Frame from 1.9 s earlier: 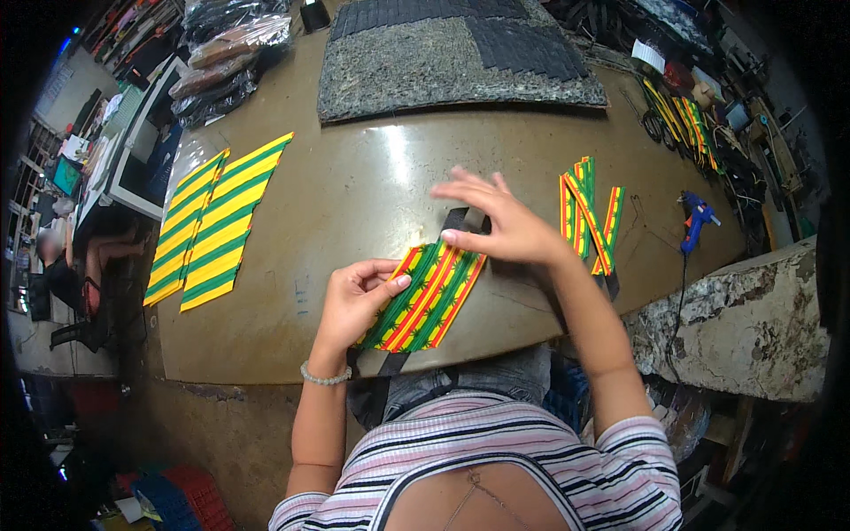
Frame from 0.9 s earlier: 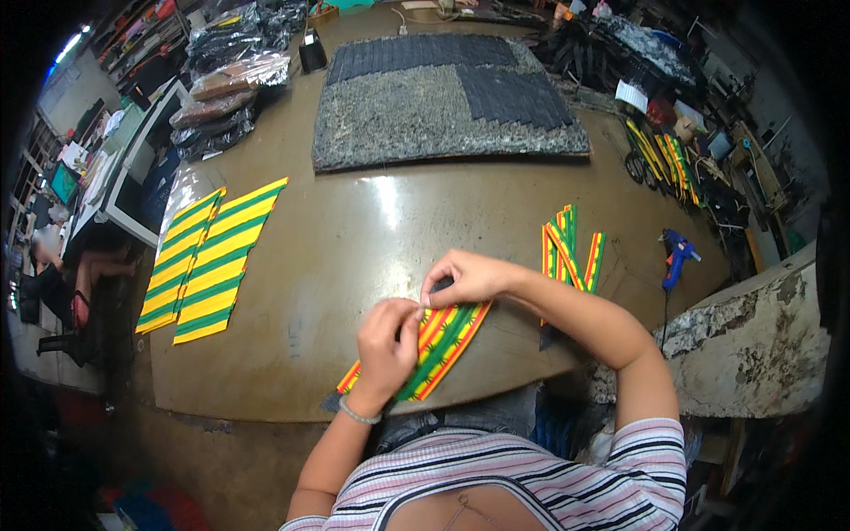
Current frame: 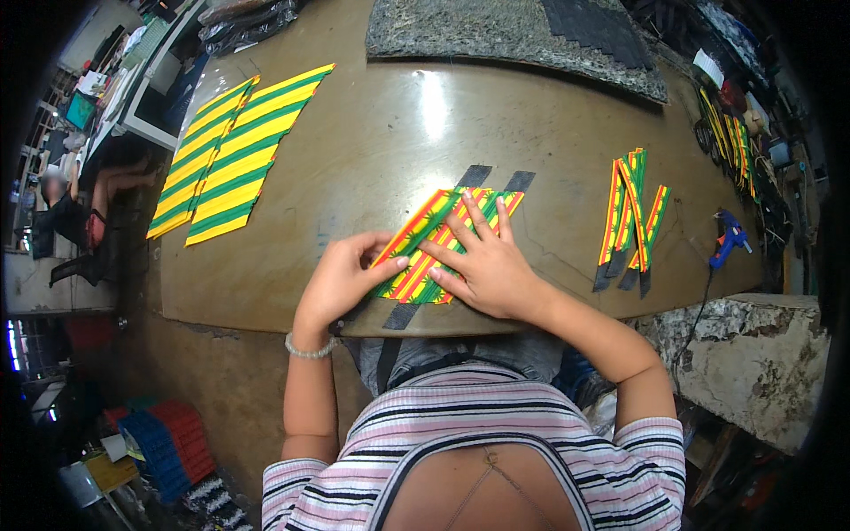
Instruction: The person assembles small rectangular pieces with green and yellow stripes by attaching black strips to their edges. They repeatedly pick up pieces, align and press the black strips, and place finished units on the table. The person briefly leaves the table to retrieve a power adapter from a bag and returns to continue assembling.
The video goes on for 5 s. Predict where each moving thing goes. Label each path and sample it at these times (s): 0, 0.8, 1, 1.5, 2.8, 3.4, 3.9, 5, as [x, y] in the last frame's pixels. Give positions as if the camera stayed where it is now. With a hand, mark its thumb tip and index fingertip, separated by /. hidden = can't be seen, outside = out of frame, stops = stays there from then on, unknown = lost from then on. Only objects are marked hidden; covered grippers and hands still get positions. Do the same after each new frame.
red, yellow and green patterned strip with black tab: [408, 240] [318, 235] [468, 257] [617, 241] [625, 239] stops
red, yellow and green patterned strip with black tab: [429, 242] [429, 242] [429, 242] [441, 223] [452, 223] [450, 240] [462, 236] [443, 211]
red, yellow and green patterned strip with black tab: [448, 250] [448, 250] [448, 250] [462, 246] [485, 244] [466, 261] [480, 254] [463, 218]
red, yellow and green patterned strip with black tab: [481, 236] [481, 236] [481, 236] [477, 246] [497, 249] [493, 250] [493, 253] [493, 213]
left hand: [405, 261]/[398, 244] [310, 267]/[316, 263] [441, 283]/[442, 281] [460, 211]/[442, 194] [471, 204]/[466, 194] [472, 207]/[469, 200] [464, 218]/[468, 208] [422, 257]/[417, 246]
right hand: [436, 275]/[426, 242] [408, 318]/[394, 260] [472, 283]/[458, 242] [638, 201]/[663, 189] [485, 202]/[480, 201] [487, 200]/[485, 202] [480, 205]/[475, 203] [439, 268]/[440, 237]

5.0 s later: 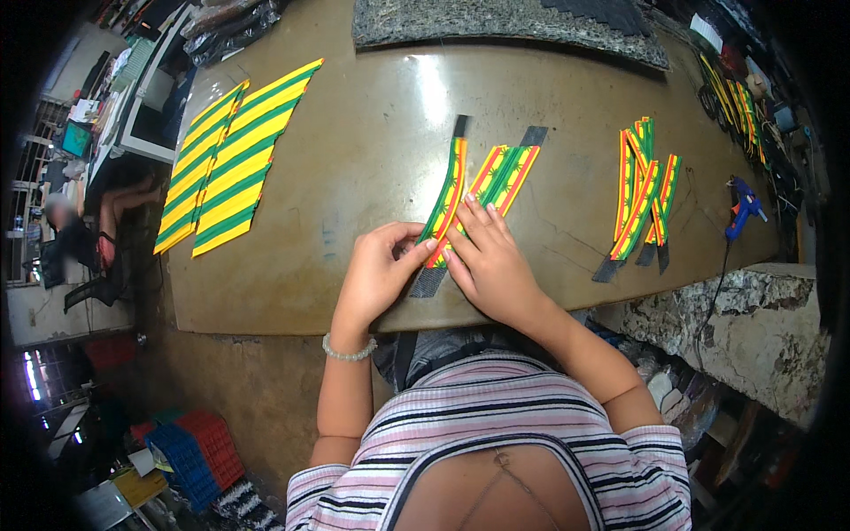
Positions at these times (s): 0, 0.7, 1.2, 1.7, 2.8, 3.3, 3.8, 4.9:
red, yellow and green patterned strip with black tab: [448, 196] [304, 181] [620, 219] [639, 219] [648, 199] stops
red, yellow and green patterned strip with black tab: [469, 206] [469, 206] [469, 206] [482, 189] [501, 221] [505, 222] [519, 227] [384, 228]
red, yellow and green patterned strip with black tab: [502, 192] [502, 192] [502, 192] [499, 202] [532, 227] [525, 238] [533, 242] [487, 214]
left hand: [431, 246]/[424, 235] [332, 273]/[342, 258] [515, 275]/[509, 257] [493, 196]/[477, 170] [507, 224]/[498, 206] [522, 218]/[523, 197] [517, 227]/[519, 211] [387, 218]/[370, 171]
right hand: [449, 256]/[448, 223] [441, 277]/[436, 251] [609, 246]/[604, 241] [644, 226]/[657, 228] [550, 195]/[542, 187] [540, 213]/[532, 204] [537, 218]/[529, 216] [470, 238]/[469, 210]

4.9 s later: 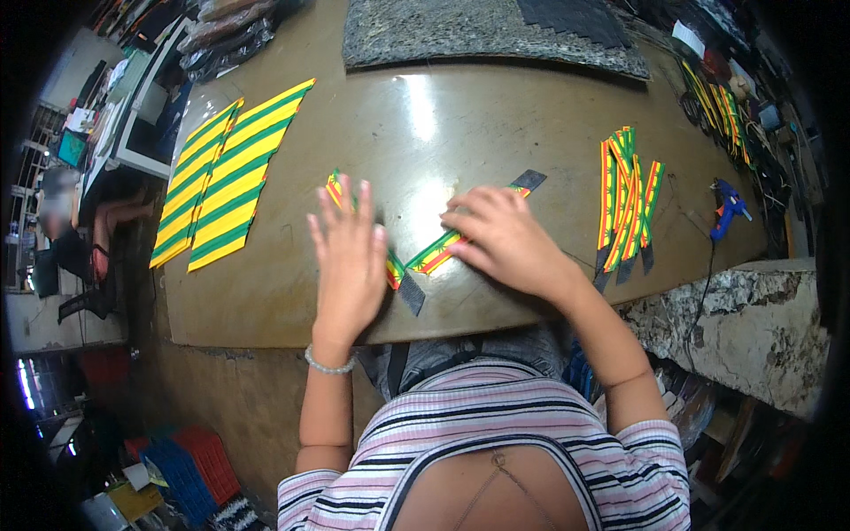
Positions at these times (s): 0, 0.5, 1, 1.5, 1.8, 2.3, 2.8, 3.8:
red, yellow and green patterned strip with black tab: [373, 243] [361, 240] [305, 239] [305, 239] [350, 228] [620, 193] [628, 177] [647, 189]
red, yellow and green patterned strip with black tab: [471, 228] [492, 313] [337, 218] [398, 197] [374, 211] [620, 208] [629, 200] [642, 154]
large yellow and green striped panel: [239, 173] [239, 173] [239, 173] [239, 173] [239, 173] [239, 173] [239, 173] [308, 191]
left hand: [376, 234]/[360, 189] [394, 250]/[378, 211] [383, 255]/[360, 221] [396, 247]/[369, 214] [362, 249]/[343, 215] [362, 250]/[352, 221] [371, 253]/[363, 226] [341, 218]/[307, 195]
right hand: [456, 251]/[455, 224] [477, 312]/[485, 308] [324, 174]/[330, 172] [369, 159]/[379, 157] [363, 210]/[372, 191] [602, 186]/[608, 179] [615, 200]/[640, 157] [484, 200]/[453, 185]

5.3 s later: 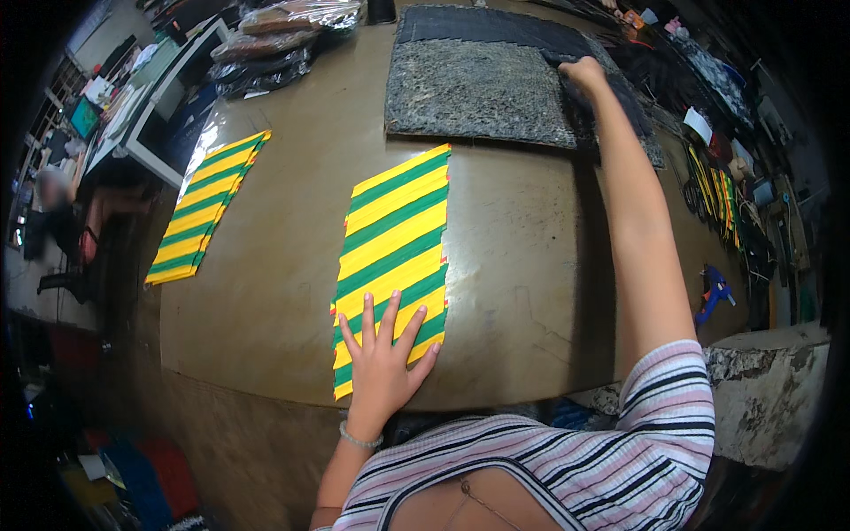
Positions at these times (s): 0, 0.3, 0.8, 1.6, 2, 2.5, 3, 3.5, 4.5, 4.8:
black webbing strip: [574, 96] [476, 296] [505, 357] [415, 378] [428, 354] [389, 350] [395, 348] stops
left hand: [432, 348]/[421, 314] [438, 363]/[421, 327] [493, 410]/[494, 391] [373, 395]/[376, 394] [352, 388]/[343, 382] [358, 399]/[337, 384] [350, 389]/[340, 375] [353, 374]/[342, 358] stops
right hand: [557, 67]/[567, 72] [520, 289]/[529, 285] [509, 345]/[492, 336] [397, 387]/[414, 390] [413, 365]/[425, 368] [363, 366]/[380, 361] [367, 365]/[380, 359] stops

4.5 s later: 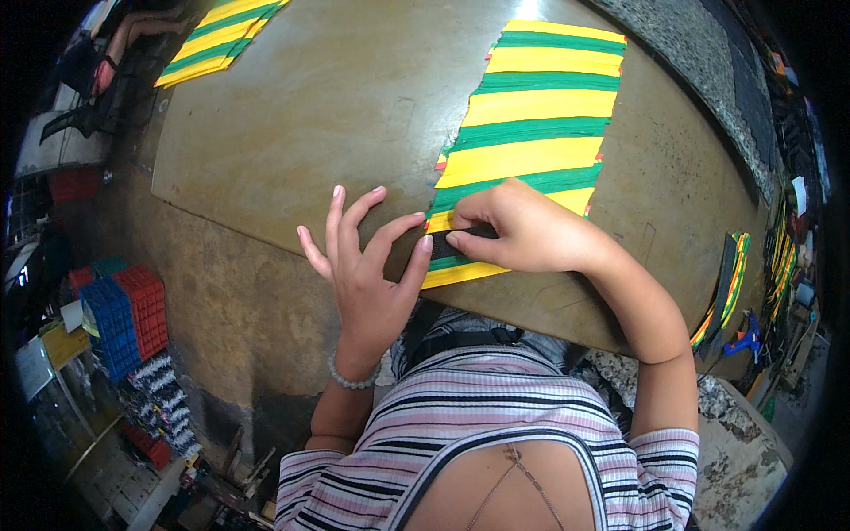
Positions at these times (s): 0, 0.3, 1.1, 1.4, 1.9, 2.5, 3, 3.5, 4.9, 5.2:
black webbing strip: [499, 234] [499, 235] [508, 232] [505, 231] [504, 231] [504, 231] [507, 235] [537, 227] stops
left hand: [421, 245]/[416, 223] [422, 246]/[415, 222] [424, 248]/[444, 233] [426, 252]/[462, 240] [429, 253]/[465, 242] [427, 256]/[462, 241] [483, 264]/[509, 220] [512, 289]/[524, 227] stops
right hand: [456, 245]/[465, 241] [457, 247]/[468, 242] [525, 226]/[553, 226] [524, 227]/[548, 223] [525, 226]/[548, 223] [525, 228]/[549, 223] [518, 228]/[545, 218] [576, 219]/[594, 220] [578, 250]/[582, 244] [588, 222]/[595, 230]

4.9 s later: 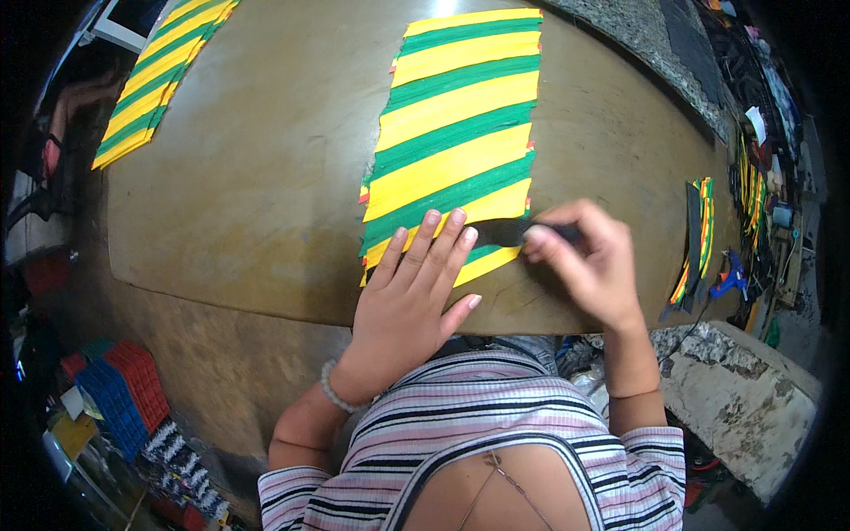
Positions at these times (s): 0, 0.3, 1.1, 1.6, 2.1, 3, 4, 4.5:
black webbing strip: hidden hidden hidden hidden [661, 42] [569, 297] [424, 236] [428, 238]
left hand: [471, 301]/[466, 234] [471, 302]/[466, 236] [463, 299]/[460, 236] [399, 325]/[387, 273] [393, 316]/[388, 276] [492, 338]/[483, 322] unknown
right hand: [526, 246]/[530, 238] [534, 211]/[544, 217] [469, 270]/[472, 217] [644, 35]/[652, 38] [658, 33]/[665, 38] [612, 297]/[587, 278] [382, 247]/[396, 244] [384, 248]/[398, 242]

